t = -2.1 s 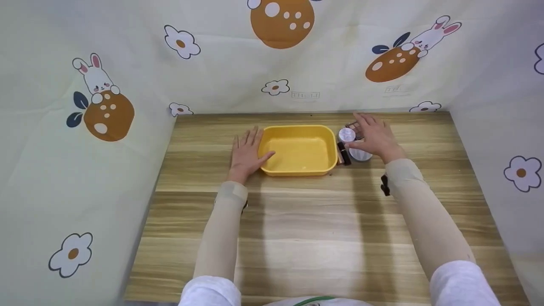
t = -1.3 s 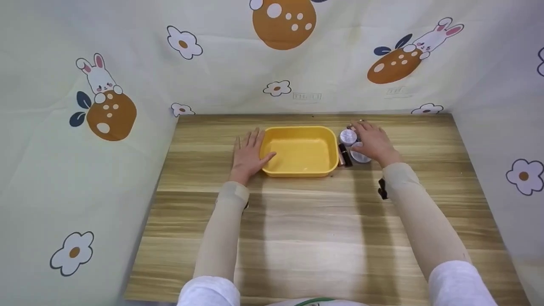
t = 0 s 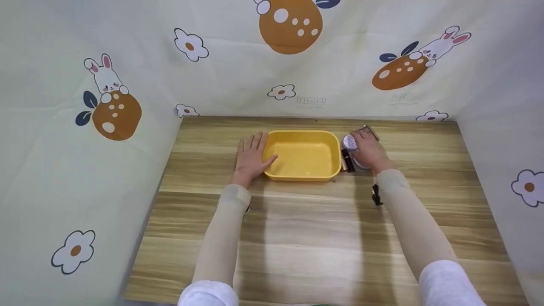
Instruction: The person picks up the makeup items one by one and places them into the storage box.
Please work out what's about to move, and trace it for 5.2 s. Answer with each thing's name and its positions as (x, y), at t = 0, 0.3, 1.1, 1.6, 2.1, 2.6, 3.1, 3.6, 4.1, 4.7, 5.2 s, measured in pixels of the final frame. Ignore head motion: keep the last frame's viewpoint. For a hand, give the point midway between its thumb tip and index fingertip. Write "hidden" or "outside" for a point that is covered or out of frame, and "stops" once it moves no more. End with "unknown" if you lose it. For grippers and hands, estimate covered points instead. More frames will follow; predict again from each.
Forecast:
small white cosmetic jar with patterned lid: (351, 142) (350, 142) (351, 142) (351, 141) (353, 137) (352, 130) (346, 126) (337, 126) (327, 128) (316, 130) (310, 132)
right hand: (348, 145) (347, 144) (349, 143) (350, 142) (350, 140) (348, 134) (343, 128) (333, 128) (323, 131) (312, 131) (306, 134)

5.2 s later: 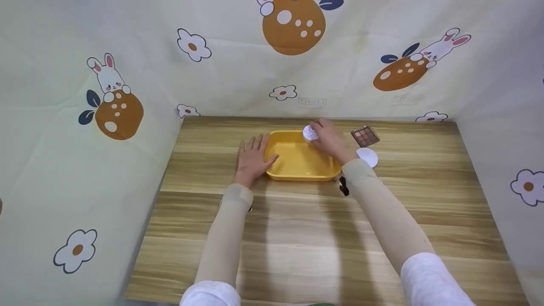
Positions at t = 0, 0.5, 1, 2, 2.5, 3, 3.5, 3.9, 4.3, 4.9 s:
small white cosmetic jar with patterned lid: (311, 133) (304, 135) (296, 138) (285, 143) (282, 147) (282, 149) stops
right hand: (307, 135) (300, 137) (292, 141) (281, 145) (276, 150) (277, 153) (277, 153) (275, 151) (275, 151) (283, 147)

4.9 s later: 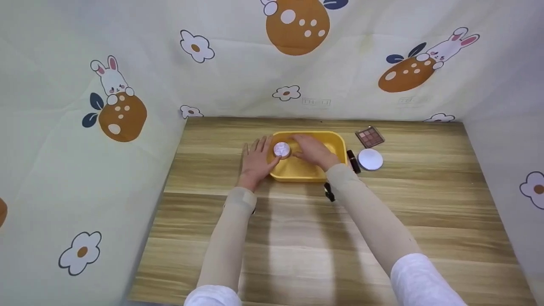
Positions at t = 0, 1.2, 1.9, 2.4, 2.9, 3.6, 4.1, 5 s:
right hand: (287, 148) (306, 137) (326, 135) (339, 137) (344, 139) (354, 141) (358, 146) (361, 151)

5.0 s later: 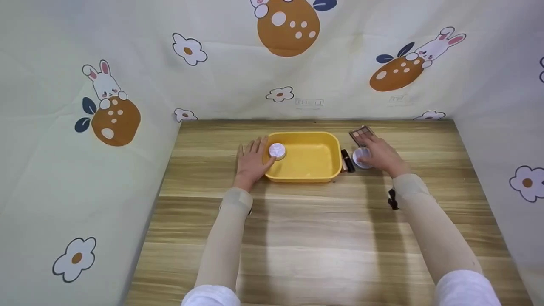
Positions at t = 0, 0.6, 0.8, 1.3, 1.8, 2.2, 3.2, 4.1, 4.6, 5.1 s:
right hand: (354, 150) (356, 156) (355, 157) (355, 159) stops

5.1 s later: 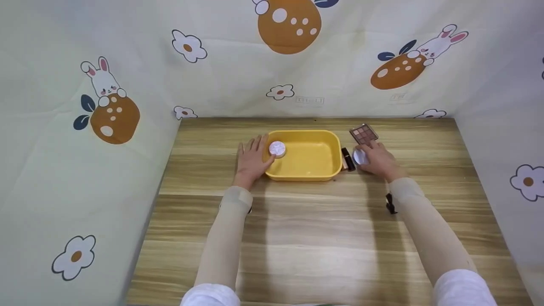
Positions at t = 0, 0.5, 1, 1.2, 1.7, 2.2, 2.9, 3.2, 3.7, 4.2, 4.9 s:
flat round white powder compact: (363, 156) (363, 157) (364, 155) (365, 154) (367, 152) (366, 150) (362, 147) (361, 145) (358, 143) (355, 140) (350, 138)
right hand: (354, 160) (355, 160) (357, 158) (357, 157) (359, 155) (359, 154) (354, 148) (353, 147) (351, 144) (349, 143) (343, 141)

